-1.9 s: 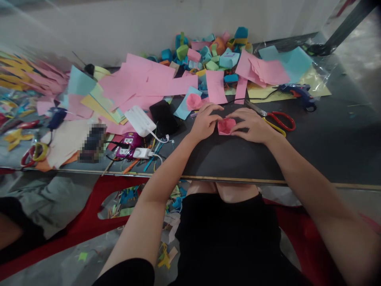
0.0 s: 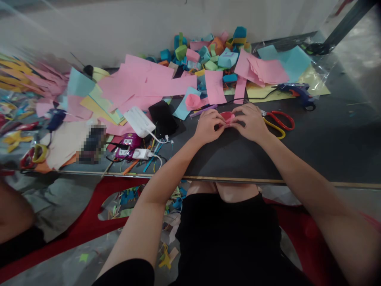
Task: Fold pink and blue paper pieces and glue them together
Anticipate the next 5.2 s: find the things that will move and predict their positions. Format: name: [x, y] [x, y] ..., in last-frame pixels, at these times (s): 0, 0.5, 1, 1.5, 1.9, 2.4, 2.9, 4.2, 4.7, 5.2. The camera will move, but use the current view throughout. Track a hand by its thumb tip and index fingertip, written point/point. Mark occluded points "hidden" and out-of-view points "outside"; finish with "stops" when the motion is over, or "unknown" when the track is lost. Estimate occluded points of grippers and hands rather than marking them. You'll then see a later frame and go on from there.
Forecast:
pink paper cup-shaped piece: [227, 118] [225, 121] [224, 120] [229, 118] [227, 117] [225, 119] [225, 120] [217, 120] [218, 109] [218, 106]
left hand: [225, 124]/[225, 126] [223, 129]/[221, 129] [229, 133]/[221, 107] [227, 128]/[225, 105] [226, 125]/[223, 103] [225, 118]/[222, 116] [226, 118]/[221, 114] [217, 115]/[225, 107] [213, 113]/[217, 108] [207, 104]/[216, 106]
right hand: [229, 122]/[229, 125] [229, 126]/[228, 129] [228, 130]/[228, 109] [231, 128]/[230, 101] [231, 127]/[232, 99] [230, 128]/[227, 102] [230, 128]/[227, 103] [228, 130]/[229, 100] [230, 127]/[229, 100] [239, 117]/[236, 102]

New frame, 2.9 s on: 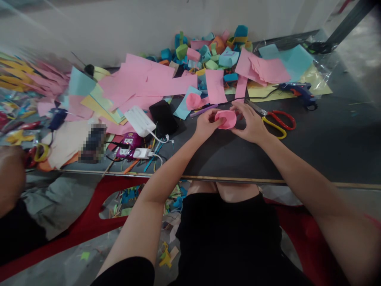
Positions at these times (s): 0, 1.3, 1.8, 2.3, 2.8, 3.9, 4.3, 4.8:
pink paper cup-shaped piece: [226, 119] [217, 120] [219, 109] [219, 106] [216, 108] [217, 112] stops
smaller pink paper cup-shaped piece: [193, 101] [193, 101] [193, 101] [193, 101] [193, 101] [190, 95] [241, 97] [229, 101]
left hand: [226, 118]/[222, 114] [218, 115]/[226, 107] [214, 113]/[218, 108] [207, 103]/[216, 106] [204, 103]/[216, 95] [211, 105]/[215, 97] [207, 102]/[213, 97] [214, 107]/[217, 100]
right hand: [231, 128]/[227, 102] [229, 129]/[229, 100] [231, 127]/[230, 100] [240, 116]/[237, 101] [254, 111]/[255, 93] [198, 92]/[198, 90] [236, 88]/[241, 89] unknown

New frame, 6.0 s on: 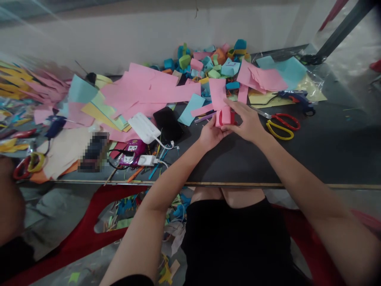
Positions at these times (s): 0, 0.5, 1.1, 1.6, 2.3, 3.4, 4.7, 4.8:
pink paper cup-shaped piece: [221, 119] [228, 114] [229, 119] [228, 118] [229, 119] [229, 118] [240, 116] [241, 114]
smaller pink paper cup-shaped piece: [227, 116] [241, 106] hidden hidden hidden [237, 118] hidden hidden
light blue paper sheet: [191, 110] [191, 110] [191, 110] [191, 110] [191, 110] hidden [198, 101] [198, 103]
left hand: [213, 113]/[226, 110] [219, 107]/[231, 104] [220, 109]/[230, 105] [219, 108]/[229, 104] [219, 110]/[229, 104] [219, 107]/[230, 101] [193, 112]/[193, 105] [190, 113]/[186, 108]
right hand: [219, 126]/[218, 100] [229, 120]/[232, 96] [231, 125]/[223, 107] [229, 125]/[225, 107] [227, 128]/[221, 108] [231, 125]/[229, 108] [237, 123]/[241, 99] [238, 121]/[242, 98]

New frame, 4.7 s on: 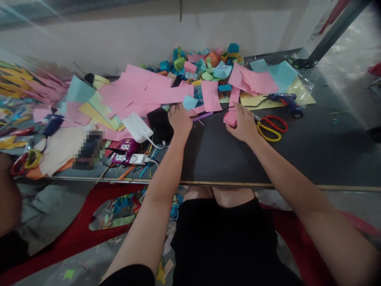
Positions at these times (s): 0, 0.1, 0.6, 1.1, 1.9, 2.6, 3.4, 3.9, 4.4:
light blue paper sheet: [189, 103] [190, 105] [191, 97] [199, 95] [218, 121] [213, 123] [204, 118] stops
red and yellow scissors: [267, 125] [267, 125] [267, 125] [267, 125] [267, 125] [265, 124] [246, 133] [246, 131] [242, 128]
left hand: [186, 113]/[186, 107] [184, 114]/[180, 109] [184, 106]/[184, 106] [197, 101]/[192, 105] [218, 109]/[211, 120] [217, 109]/[215, 109] [206, 100]/[206, 115] [204, 101]/[201, 115] [205, 105]/[199, 117]
right hand: [229, 124]/[232, 101] [230, 123]/[233, 101] [227, 122]/[226, 104] [223, 120]/[223, 111] [218, 122]/[228, 129] [267, 132]/[271, 124] [256, 126]/[247, 149] [255, 121]/[247, 147] [248, 123]/[238, 145]

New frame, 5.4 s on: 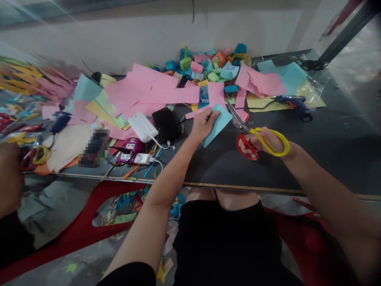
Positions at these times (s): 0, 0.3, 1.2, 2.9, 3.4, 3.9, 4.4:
light blue paper sheet: [218, 123] [217, 121] [212, 119] [185, 122] [207, 118] [230, 120] [231, 121]
red and yellow scissors: [249, 129] [248, 128] [285, 120] hidden hidden [198, 114] [198, 114]
left hand: [219, 110]/[208, 120] [219, 109]/[206, 120] [213, 106]/[202, 118] [178, 94]/[190, 104] [204, 99]/[205, 109] [233, 146]/[230, 107] [231, 129]/[227, 109]

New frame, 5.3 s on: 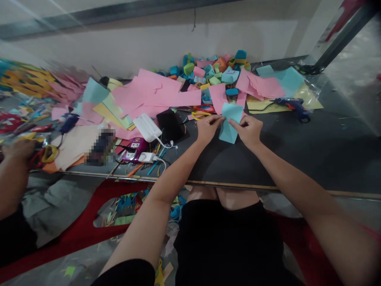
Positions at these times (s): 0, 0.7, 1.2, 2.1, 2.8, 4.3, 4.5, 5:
light blue paper sheet: [230, 123] [226, 115] [243, 112] [242, 110] [223, 118] [216, 116] [220, 112] [227, 113]
smaller light blue paper sheet: hidden [216, 128] [208, 119] [190, 105] [179, 114] stops
left hand: [223, 117]/[222, 118] [217, 107]/[215, 115] [211, 108]/[207, 115] [187, 101]/[188, 105] unknown
right hand: [228, 119]/[242, 129] [221, 126]/[234, 126] [249, 105]/[254, 106] [251, 106]/[254, 105] [231, 115]/[234, 119] [221, 126]/[223, 127] [225, 122]/[229, 123] [233, 119]/[236, 119]

